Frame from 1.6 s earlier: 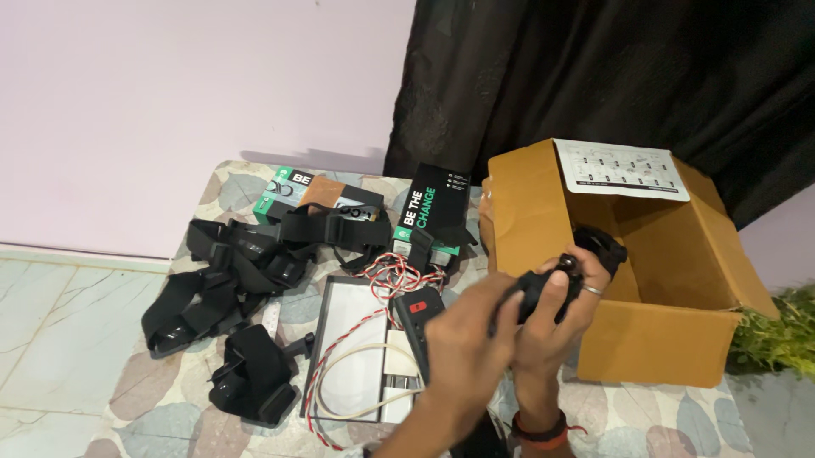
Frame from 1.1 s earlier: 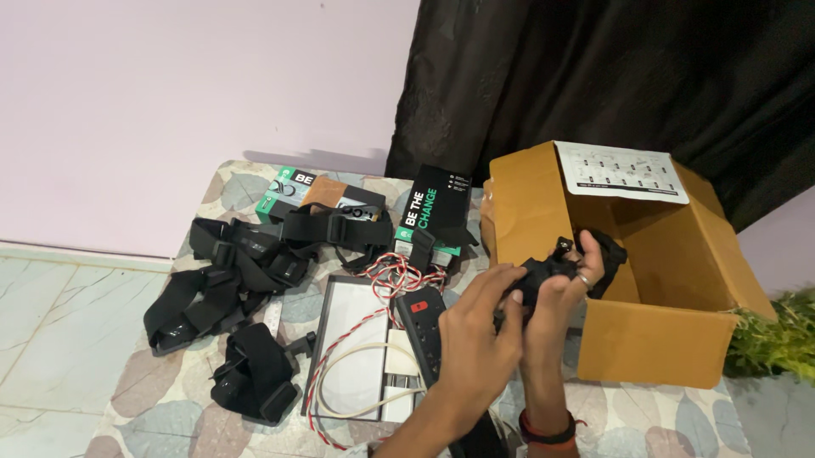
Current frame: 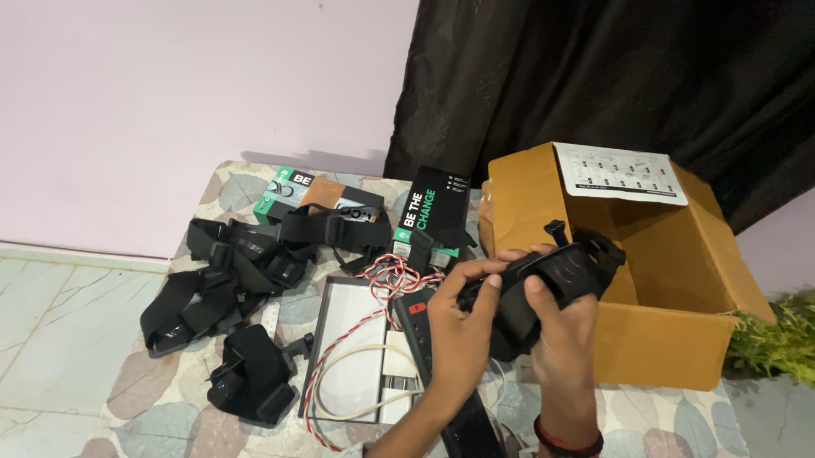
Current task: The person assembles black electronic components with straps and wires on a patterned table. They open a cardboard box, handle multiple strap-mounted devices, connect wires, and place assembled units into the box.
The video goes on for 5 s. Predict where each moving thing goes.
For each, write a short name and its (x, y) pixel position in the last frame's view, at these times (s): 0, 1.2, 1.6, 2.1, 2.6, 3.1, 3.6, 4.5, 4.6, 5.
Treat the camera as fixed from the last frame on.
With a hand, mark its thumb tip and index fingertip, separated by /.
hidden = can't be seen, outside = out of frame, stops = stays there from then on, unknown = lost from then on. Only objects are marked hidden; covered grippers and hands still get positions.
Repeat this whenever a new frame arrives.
black head strap with phone mount: (535, 293) (493, 294) (489, 281) (470, 262) (459, 260) (459, 248) (497, 266) (517, 294) (517, 296) (533, 297)
left hand: (496, 278)/(502, 269) (484, 289)/(481, 269) (475, 290)/(474, 251) (454, 261)/(444, 241) (458, 278)/(446, 228) (447, 276)/(438, 221) (456, 303)/(482, 244) (502, 332)/(506, 269) (504, 332)/(508, 267) (526, 344)/(517, 268)
right hand: (529, 279)/(536, 250) (519, 305)/(507, 262) (512, 298)/(509, 247) (476, 307)/(474, 271) (480, 292)/(482, 261) (501, 291)/(521, 245) (526, 288)/(560, 279) (566, 328)/(553, 248) (568, 322)/(552, 257) (592, 305)/(581, 257)

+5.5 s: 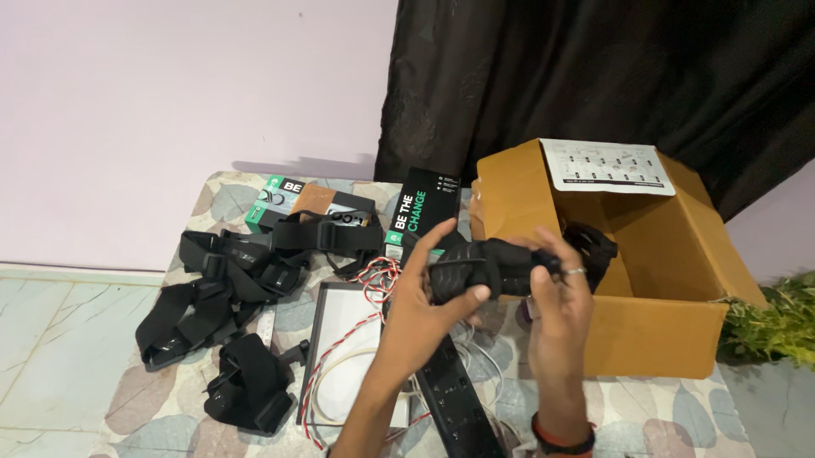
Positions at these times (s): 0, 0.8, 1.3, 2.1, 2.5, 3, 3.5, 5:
black head strap with phone mount: (486, 270) (490, 280) (458, 282) (477, 288) (465, 286) (564, 265) (640, 248) hidden
left hand: (485, 297)/(452, 225) (466, 271)/(473, 243) (463, 267)/(448, 243) (494, 293)/(471, 239) (462, 260)/(451, 237) (535, 315)/(528, 257) (568, 349)/(587, 311) (356, 273)/(353, 250)
right hand: (536, 269)/(538, 233) (512, 273)/(490, 266) (515, 263)/(510, 249) (535, 255)/(515, 288) (463, 319)/(506, 227) (561, 284)/(612, 226) (630, 265)/(670, 240) (393, 308)/(390, 292)

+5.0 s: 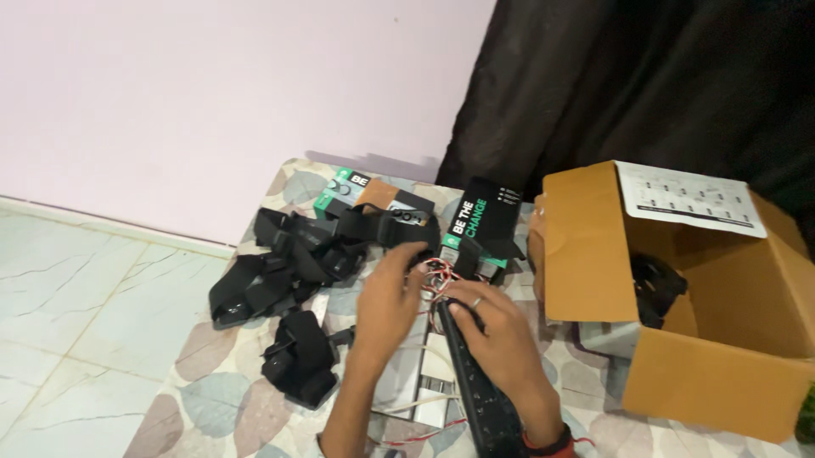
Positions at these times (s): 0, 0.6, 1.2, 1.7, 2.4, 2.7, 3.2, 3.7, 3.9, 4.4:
black head strap with phone mount: (387, 229) (389, 232) (487, 278) (500, 294) (499, 298) (461, 298) (464, 312) (504, 332) (514, 297) (464, 286)
left hand: (421, 269)/(420, 246) (385, 256)/(368, 235) (472, 283)/(477, 273) (448, 266)/(453, 251) (466, 298)/(483, 254) (452, 278)/(448, 236) (462, 287)/(456, 245) (457, 285)/(495, 271) (446, 280)/(473, 248) (439, 271)/(420, 236)
right hand: (454, 308)/(452, 292) (427, 322)/(424, 303) (457, 305)/(518, 251) (517, 287)/(509, 285) (504, 307)/(544, 278) (464, 301)/(482, 266) (522, 307)/(508, 286) (553, 288)/(556, 278) (579, 288)/(590, 289) (504, 286)/(510, 259)

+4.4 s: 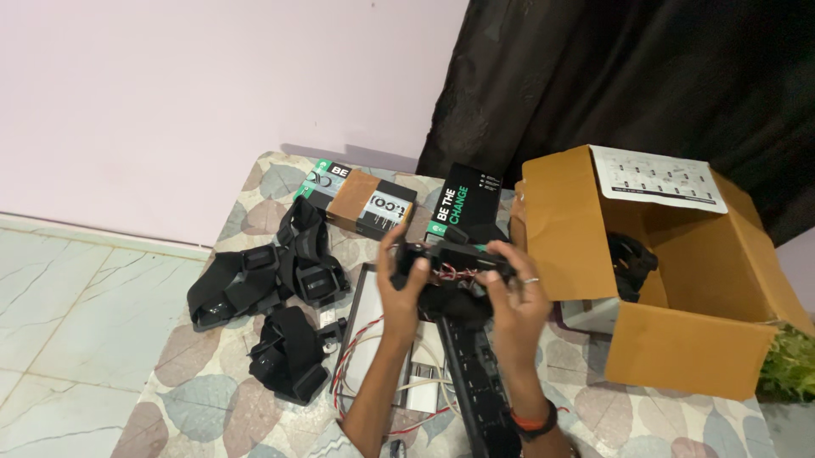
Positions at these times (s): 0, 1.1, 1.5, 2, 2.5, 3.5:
black head strap with phone mount: (451, 275) (451, 293) (450, 291) (450, 292) (445, 293) (456, 296)
left hand: (426, 261)/(405, 228) (429, 283)/(414, 257) (425, 280)/(407, 258) (425, 281)/(409, 259) (422, 281)/(407, 260) (403, 281)/(428, 247)
right hand: (490, 273)/(495, 246) (510, 303)/(508, 297) (502, 305)/(512, 291) (504, 303)/(514, 290) (515, 296)/(503, 292) (501, 302)/(501, 281)

